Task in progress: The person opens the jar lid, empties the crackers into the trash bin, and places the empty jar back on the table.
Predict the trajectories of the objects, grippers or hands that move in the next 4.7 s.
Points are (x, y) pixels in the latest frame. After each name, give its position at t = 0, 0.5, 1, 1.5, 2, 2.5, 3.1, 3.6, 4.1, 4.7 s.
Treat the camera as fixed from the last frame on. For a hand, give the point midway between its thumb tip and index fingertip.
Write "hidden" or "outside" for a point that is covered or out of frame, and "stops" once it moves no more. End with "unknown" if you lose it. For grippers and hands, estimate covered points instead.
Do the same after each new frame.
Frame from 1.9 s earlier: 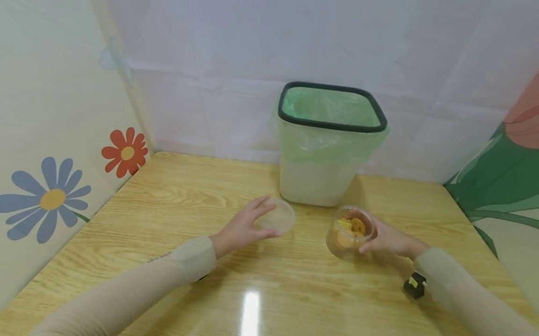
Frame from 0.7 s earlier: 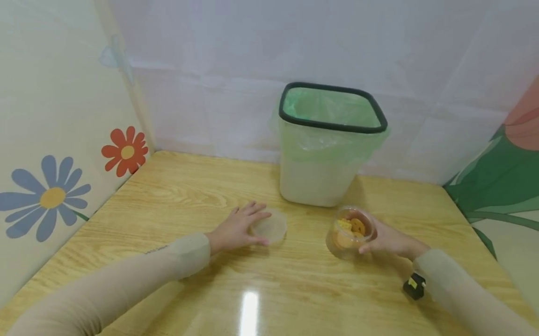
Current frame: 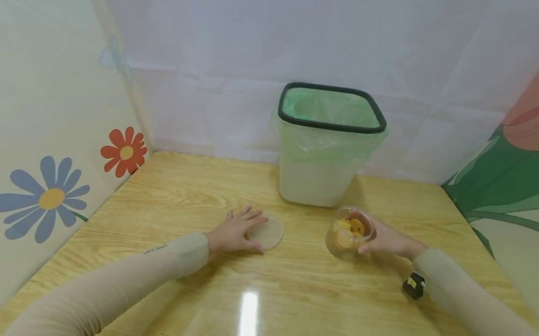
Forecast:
clear plastic jar: (349, 232) (349, 233) (348, 233) (350, 232) (362, 226) (376, 212) (386, 208) (395, 203) (401, 201) (406, 191)
pile of orange and yellow crackers: (348, 233) (348, 233) (347, 234) (349, 233) (362, 225) (374, 215) (382, 211) (391, 204) (397, 203) (403, 193)
left hand: (256, 234) (256, 234) (255, 229) (250, 220) (244, 208) (236, 193) (232, 185) (230, 176) (228, 165) (232, 151)
right hand: (343, 230) (342, 230) (342, 229) (342, 227) (357, 221) (368, 212) (374, 208) (383, 203) (390, 197) (401, 184)

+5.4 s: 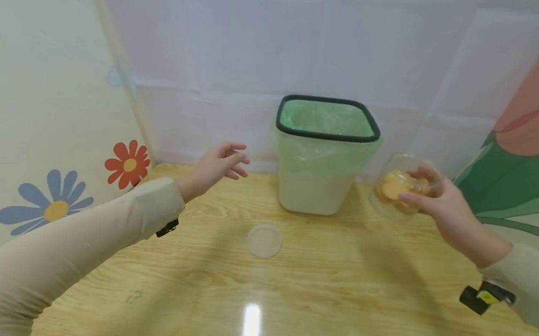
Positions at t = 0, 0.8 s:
clear plastic jar: (406, 185) (411, 166)
pile of orange and yellow crackers: (402, 189) (405, 171)
left hand: (237, 150) (248, 137)
right hand: (399, 180) (406, 159)

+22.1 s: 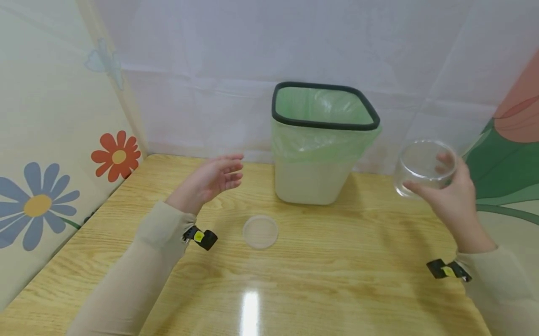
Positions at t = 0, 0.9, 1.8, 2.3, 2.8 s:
clear plastic jar: (424, 169) (414, 181) (405, 192) (402, 194) (398, 199)
left hand: (234, 159) (229, 165) (230, 171) (227, 174) (226, 178)
right hand: (416, 165) (405, 178) (396, 189) (394, 191) (391, 197)

